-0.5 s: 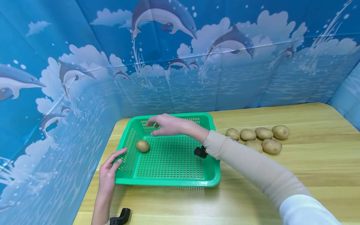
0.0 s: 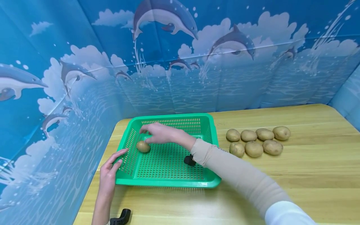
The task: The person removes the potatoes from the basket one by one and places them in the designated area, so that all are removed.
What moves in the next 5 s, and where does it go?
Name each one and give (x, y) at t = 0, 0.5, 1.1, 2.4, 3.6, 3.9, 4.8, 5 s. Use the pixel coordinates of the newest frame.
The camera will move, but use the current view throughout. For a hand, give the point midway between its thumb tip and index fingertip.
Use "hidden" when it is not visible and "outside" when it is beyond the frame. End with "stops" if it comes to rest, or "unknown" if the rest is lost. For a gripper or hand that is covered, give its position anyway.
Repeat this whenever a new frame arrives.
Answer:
yellow-brown potato: (143, 147) (143, 147) (143, 146) (141, 139) (137, 121) (140, 124) (168, 132) (176, 136)
right hand: (147, 138) (145, 139) (146, 147) (145, 141) (140, 124) (143, 127) (172, 136) (179, 140)

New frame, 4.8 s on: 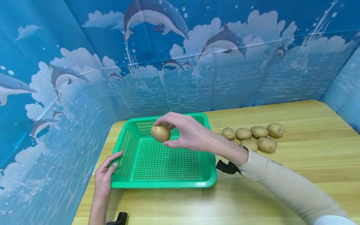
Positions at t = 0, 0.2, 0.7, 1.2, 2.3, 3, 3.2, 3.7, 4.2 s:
yellow-brown potato: (160, 133) (169, 136) (190, 137) (207, 139) (255, 145) (278, 146) (283, 146) (288, 147) (286, 146)
right hand: (165, 137) (173, 140) (194, 141) (211, 142) (259, 147) (280, 148) (285, 147) (291, 147) (289, 146)

